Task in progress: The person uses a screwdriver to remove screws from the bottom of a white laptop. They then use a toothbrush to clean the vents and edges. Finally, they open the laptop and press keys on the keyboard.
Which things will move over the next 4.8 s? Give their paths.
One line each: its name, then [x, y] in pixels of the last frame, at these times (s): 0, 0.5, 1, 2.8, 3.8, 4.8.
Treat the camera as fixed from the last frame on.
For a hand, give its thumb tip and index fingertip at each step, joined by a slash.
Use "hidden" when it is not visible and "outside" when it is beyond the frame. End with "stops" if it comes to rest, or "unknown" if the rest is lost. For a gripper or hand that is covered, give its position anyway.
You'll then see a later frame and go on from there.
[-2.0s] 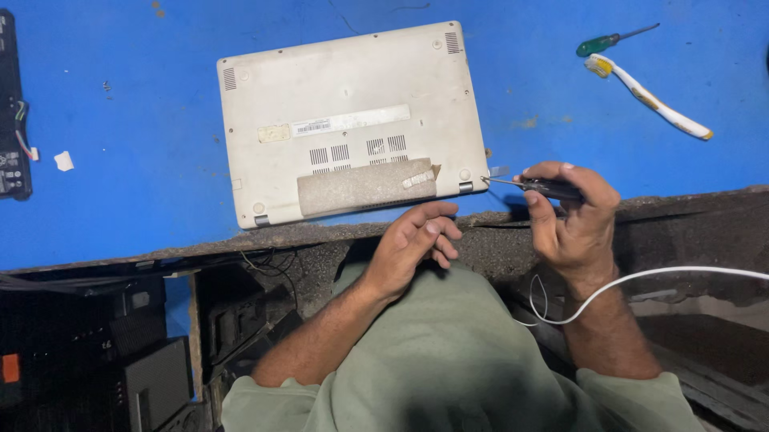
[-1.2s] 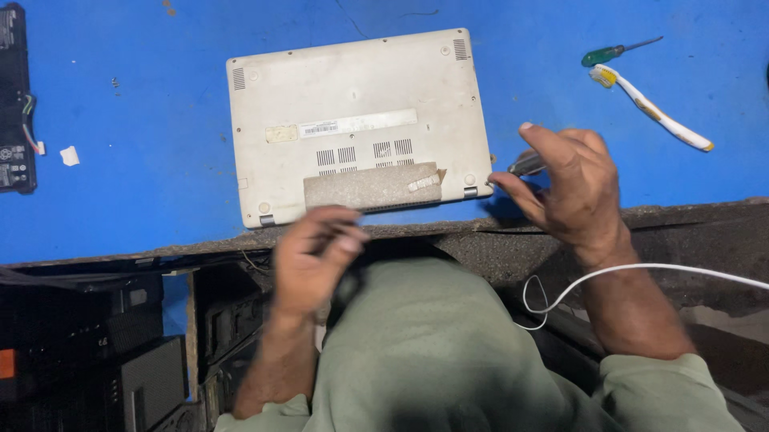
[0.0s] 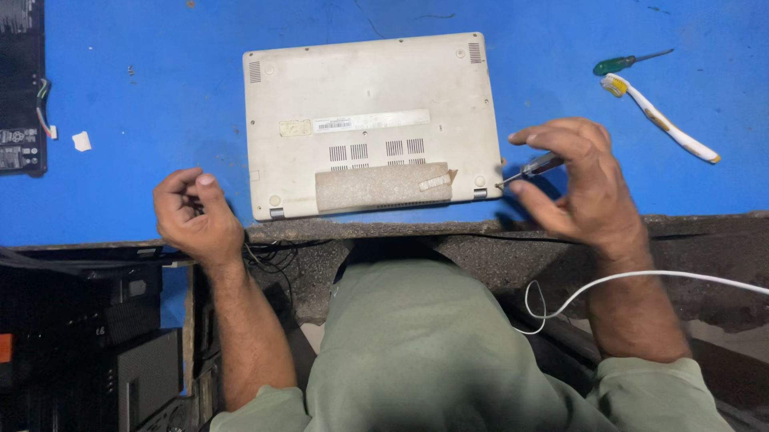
black-handled screwdriver: [538, 166] [543, 163] [546, 164] [555, 165] [520, 190] [282, 236]
left hand: [202, 176]/[196, 175] [204, 173]/[197, 175] [208, 173]/[200, 175] [139, 97]/[118, 99] [124, 92]/[120, 91] [268, 248]/[265, 232]
right hand: [514, 186]/[535, 147] [503, 177]/[544, 126] [515, 175]/[549, 123] [557, 175]/[566, 163] [501, 193]/[559, 167] [288, 257]/[281, 209]

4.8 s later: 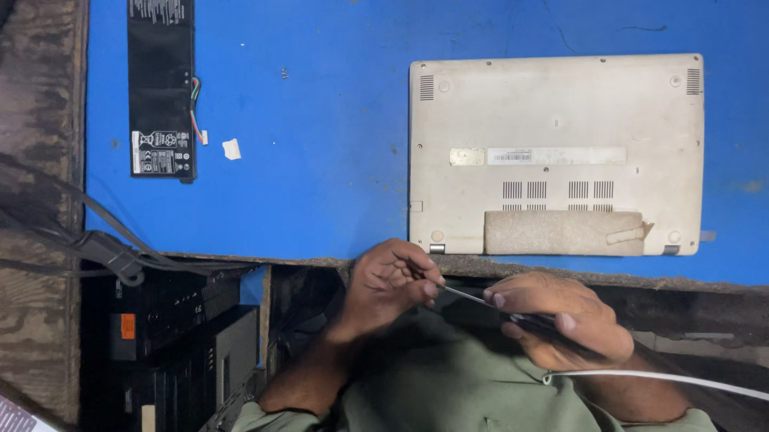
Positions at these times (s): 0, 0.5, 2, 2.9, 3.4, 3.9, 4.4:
black-handled screwdriver: [519, 316] [498, 295] [613, 295] [466, 241] [434, 260] [428, 267] [424, 242]
left hand: [431, 283]/[427, 265] [435, 272]/[437, 250] [505, 268]/[516, 246] [421, 260]/[413, 235] [412, 268]/[410, 243] [432, 256]/[423, 250] [430, 246]/[443, 239]
right hand: [499, 325]/[560, 306] [501, 302]/[522, 296] [582, 300]/[671, 283] [463, 260]/[469, 231] [448, 273]/[434, 258] [424, 279]/[422, 244] [587, 263]/[606, 213]

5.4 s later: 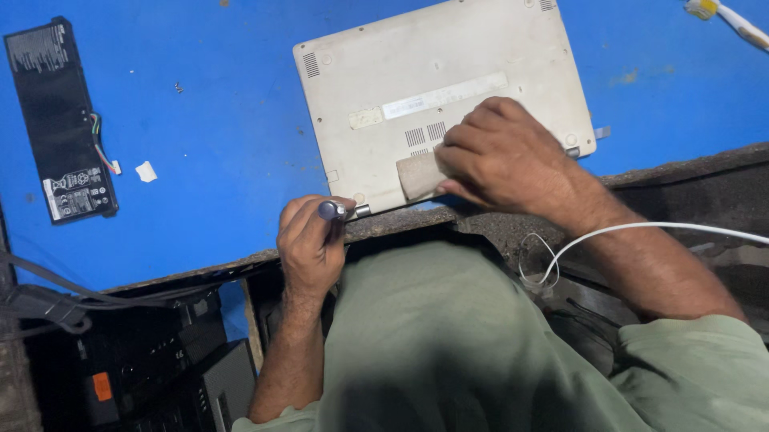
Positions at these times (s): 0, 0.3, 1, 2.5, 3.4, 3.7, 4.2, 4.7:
black-handled screwdriver: [330, 211] [323, 211] [319, 213] [339, 223] [341, 210] [342, 212] [337, 210] [442, 198]
left hand: [341, 209]/[346, 205] [336, 210]/[342, 205] [335, 211]/[343, 206] [348, 220]/[347, 217] [260, 208]/[257, 189] [227, 211]/[218, 194] [197, 150]/[179, 138] [204, 93]/[186, 98]
right hand: [445, 188]/[456, 157] [562, 139]/[558, 84] [541, 159]/[531, 133] [341, 231]/[303, 212] [343, 230]/[303, 198] [343, 232]/[304, 198] [341, 224]/[303, 194] [420, 213]/[413, 167]

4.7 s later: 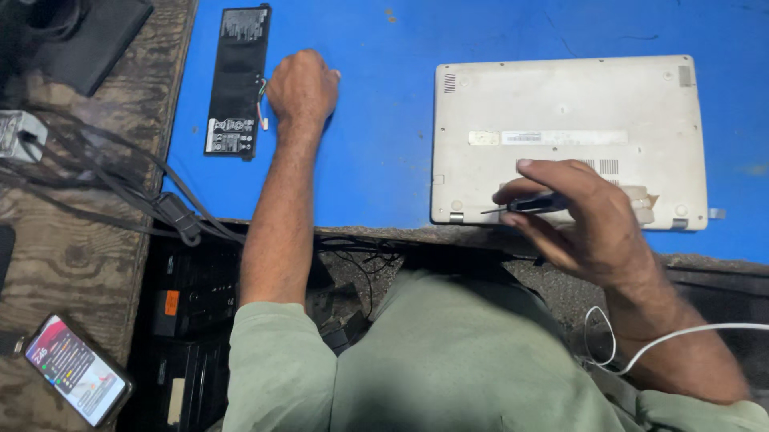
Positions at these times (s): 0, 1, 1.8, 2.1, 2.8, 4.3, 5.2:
black-handled screwdriver: [535, 204] [760, 300] outside [763, 316] [739, 232] [679, 221] [686, 209]
left hand: [337, 74]/[322, 75] [581, 282]/[573, 254] [629, 309]/[629, 287] [634, 299]/[635, 280] [616, 246]/[641, 227] [649, 237]/[636, 228] [645, 223]/[646, 213]
right hand: [504, 216]/[524, 166] [716, 311]/outside [732, 341]/outside [731, 322]/outside [708, 239]/[751, 204] [671, 228]/[696, 181] [675, 224]/[708, 180]

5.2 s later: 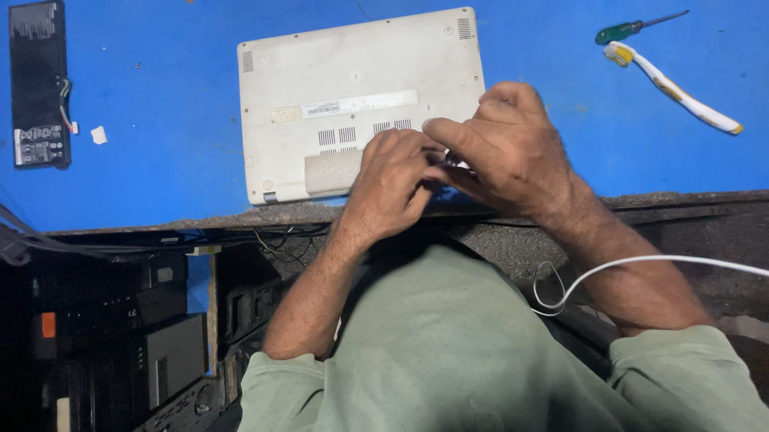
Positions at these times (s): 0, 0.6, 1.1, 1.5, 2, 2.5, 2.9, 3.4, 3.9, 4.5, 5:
black-handled screwdriver: [452, 157] [447, 152] [451, 152] [454, 152] [477, 167] [507, 161] [460, 153] [445, 159] [454, 165] [452, 174] [450, 190]
left hand: [438, 177]/[437, 167] [423, 180]/[436, 176] [399, 164]/[408, 147] [218, 162]/[203, 143] [153, 131]/[134, 114] [159, 82]/[146, 83] [153, 74]/[142, 69] [134, 69]/[135, 69] [106, 105]/[102, 89] [259, 223]/[260, 215] [315, 240]/[321, 247]
right hand: [433, 174]/[433, 127] [431, 168]/[429, 120] [436, 176]/[439, 127] [439, 174]/[438, 128] [465, 177]/[468, 133] [489, 176]/[509, 127] [438, 167]/[460, 118] [433, 174]/[442, 124] [448, 181]/[448, 135] [440, 189]/[437, 144] [449, 201]/[431, 165]

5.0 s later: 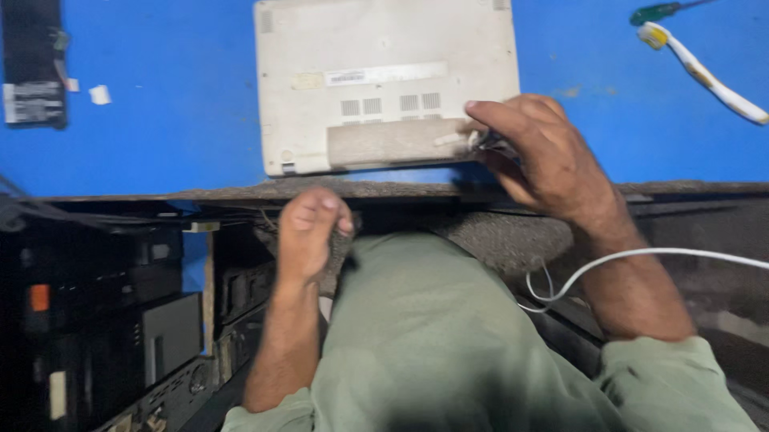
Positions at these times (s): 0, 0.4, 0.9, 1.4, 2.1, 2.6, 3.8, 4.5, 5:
black-handled screwdriver: [490, 142] [491, 158] [430, 216] [424, 210] [388, 154] [376, 159] [361, 151] [368, 138] [368, 129]
left hand: [334, 198]/[339, 206] [366, 209]/[373, 205] [379, 213]/[391, 210] [376, 209]/[388, 202] [348, 149]/[329, 132] [347, 142]/[326, 138] [362, 169]/[352, 154] [367, 158]/[368, 148] [366, 154]/[371, 149]
right hand: [484, 157]/[479, 112] [475, 170]/[494, 116] [423, 228]/[440, 195] [421, 218]/[426, 186] [394, 167]/[379, 129] [387, 166]/[358, 137] [349, 168]/[322, 131] [348, 160]/[384, 135] [364, 174]/[364, 144]

